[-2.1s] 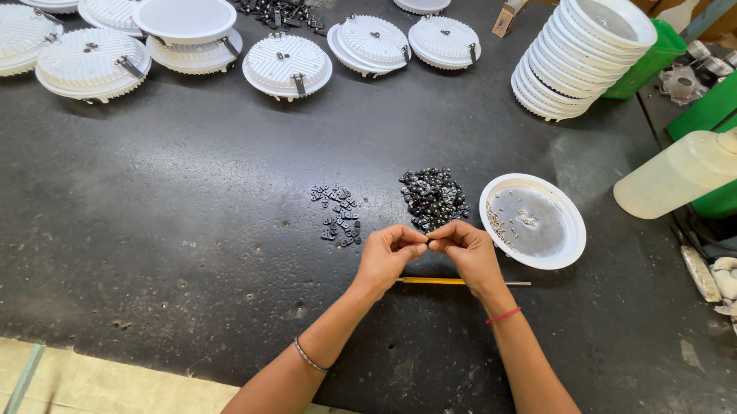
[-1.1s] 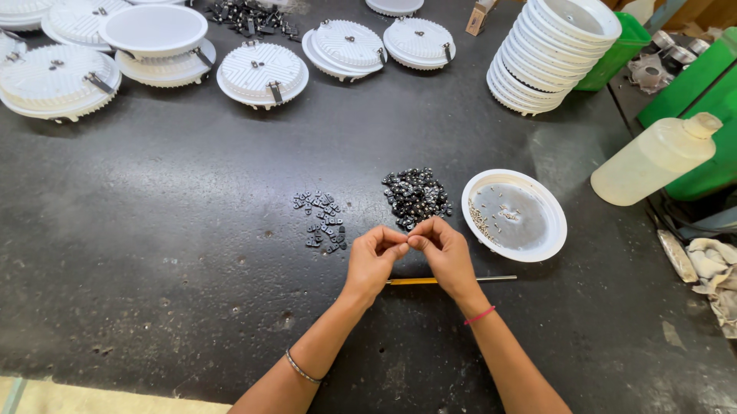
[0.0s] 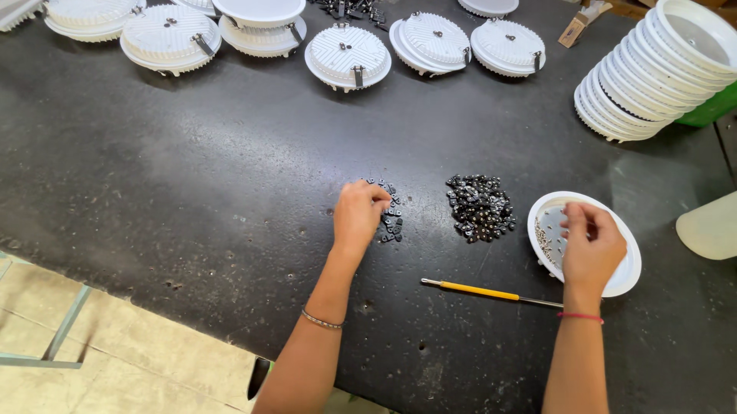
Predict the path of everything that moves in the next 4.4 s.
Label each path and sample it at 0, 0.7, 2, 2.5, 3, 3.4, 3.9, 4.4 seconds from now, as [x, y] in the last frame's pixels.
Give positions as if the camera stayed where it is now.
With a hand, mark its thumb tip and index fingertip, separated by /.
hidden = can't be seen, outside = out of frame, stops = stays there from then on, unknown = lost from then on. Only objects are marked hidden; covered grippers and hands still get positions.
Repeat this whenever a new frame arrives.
small black plastic clip: hidden [408, 202] [447, 225] [447, 228] [448, 224] [456, 229] [457, 231] [460, 233]
left hand: [387, 202]/[385, 199] [404, 207]/[404, 201] [443, 232]/[444, 223] [443, 235]/[445, 227] [444, 232]/[445, 224] [450, 234]/[449, 227] stops
right hand: [571, 206]/[570, 207] [537, 257]/[537, 238] [541, 253]/[541, 235] [537, 247]/[537, 241] [515, 226]/[515, 219] [460, 236]/[466, 230] stops

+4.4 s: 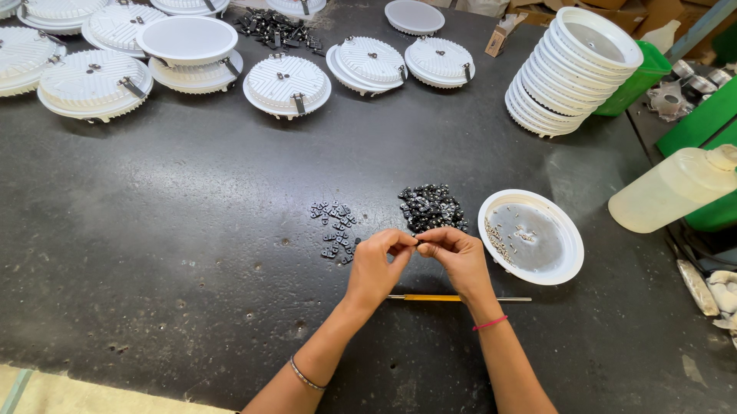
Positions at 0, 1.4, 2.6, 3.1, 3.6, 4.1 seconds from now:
small black plastic clip: [418, 243] [393, 229] [388, 226] [393, 225] [390, 227] [386, 228]
left hand: [410, 248]/[411, 241] [387, 236]/[381, 232] [385, 231]/[390, 224] [392, 230]/[394, 226] [391, 231]/[392, 229] [388, 231]/[388, 231]
right hand: [423, 247]/[421, 236] [506, 248]/[508, 241] [510, 247]/[512, 242] [513, 241]/[515, 240] [491, 220]/[490, 213] [448, 228]/[445, 221]

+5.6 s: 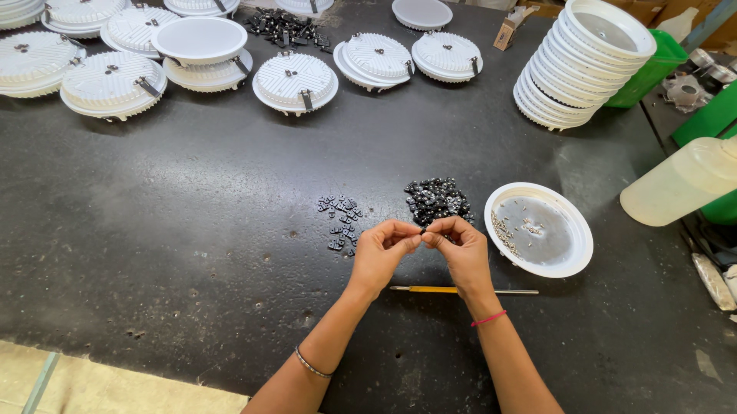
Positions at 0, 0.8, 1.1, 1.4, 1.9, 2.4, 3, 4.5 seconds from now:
small black plastic clip: hidden hidden hidden hidden [356, 210] [351, 205] [411, 237] [419, 234]
left hand: [417, 239]/[418, 233] [396, 229]/[394, 219] [321, 201]/[321, 193] [350, 206]/[352, 196] [352, 214]/[350, 209] [345, 207]/[342, 205] [403, 239]/[404, 233] [413, 238]/[413, 231]
right hand: [426, 235]/[430, 230] [438, 235]/[437, 230] [474, 211]/[475, 204] [514, 205]/[516, 199] [571, 212]/[573, 206] [524, 231]/[526, 224] [513, 229]/[515, 227] [427, 237]/[429, 228]

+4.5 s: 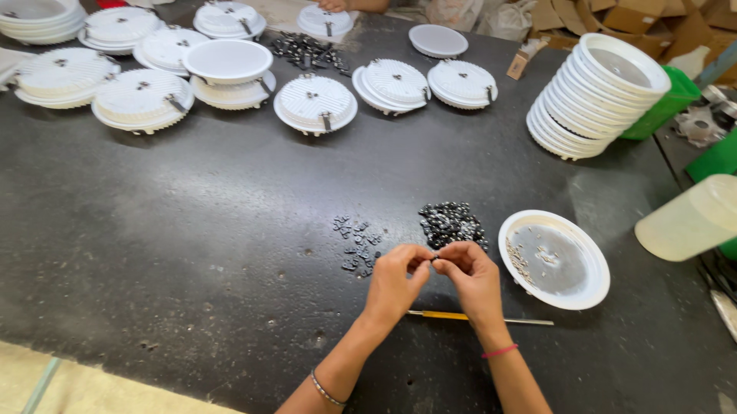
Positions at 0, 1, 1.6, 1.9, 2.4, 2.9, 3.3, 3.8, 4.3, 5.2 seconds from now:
right hand: [440, 261]/[443, 253] [445, 268]/[442, 260] [479, 246]/[476, 236] [524, 271]/[527, 253] [521, 269]/[521, 244] [519, 269]/[517, 260] [520, 263]/[524, 260] [517, 249]/[527, 245] [453, 255]/[452, 249] [452, 255]/[453, 249]

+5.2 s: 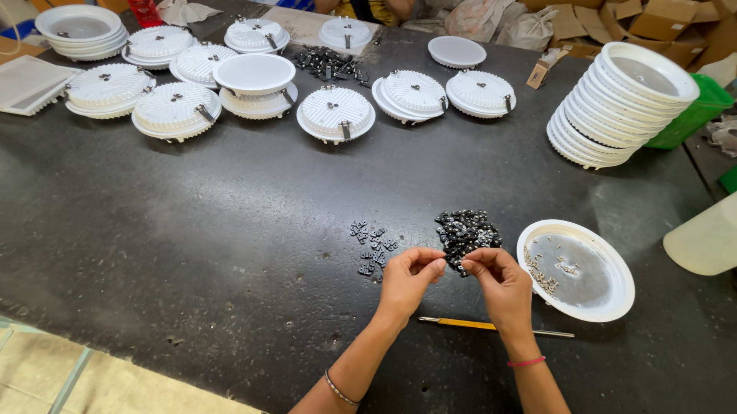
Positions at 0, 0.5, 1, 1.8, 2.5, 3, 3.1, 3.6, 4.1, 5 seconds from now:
small black plastic clip: hidden hidden hidden hidden hidden hidden hidden hidden [409, 234] [438, 258]
left hand: [441, 263]/[442, 257] [439, 262]/[441, 256] [443, 267]/[445, 261] [451, 276]/[452, 268] [354, 228]/[353, 223] [369, 232]/[362, 229] [368, 233]/[362, 231] [367, 240]/[363, 235] [404, 241]/[406, 233] [433, 263]/[436, 256]
right hand: [468, 262]/[470, 257] [459, 267]/[463, 263] [455, 268]/[459, 264] [460, 272]/[461, 268] [566, 239]/[597, 226] [606, 245]/[619, 237] [616, 247]/[627, 241] [583, 243]/[632, 228] [554, 255]/[559, 244] [537, 280]/[532, 270]

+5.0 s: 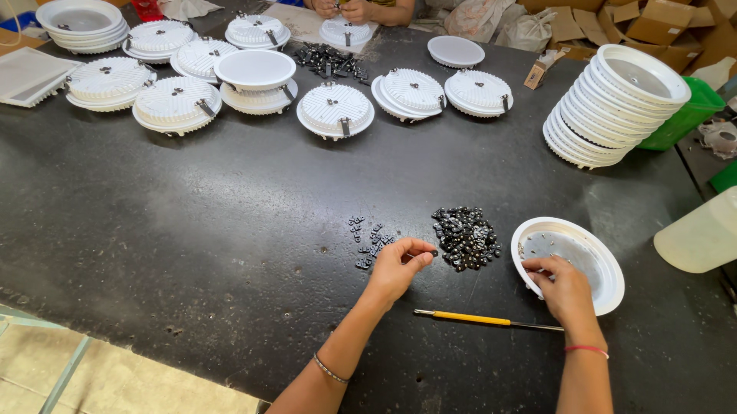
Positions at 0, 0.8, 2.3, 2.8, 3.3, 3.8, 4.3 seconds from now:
small black plastic clip: [434, 253] [433, 247] [443, 258] [447, 264] [444, 256] [418, 240] [416, 241]
left hand: [430, 258]/[433, 251] [428, 253]/[429, 248] [436, 263]/[437, 258] [441, 266]/[442, 260] [436, 258]/[436, 253] [411, 244]/[415, 236] [415, 247]/[419, 240]
right hand: [531, 277]/[527, 266] [525, 249]/[533, 244] [447, 264]/[451, 257] [453, 267]/[449, 261] [447, 262]/[444, 252] [551, 261]/[556, 252] [535, 281]/[539, 268]

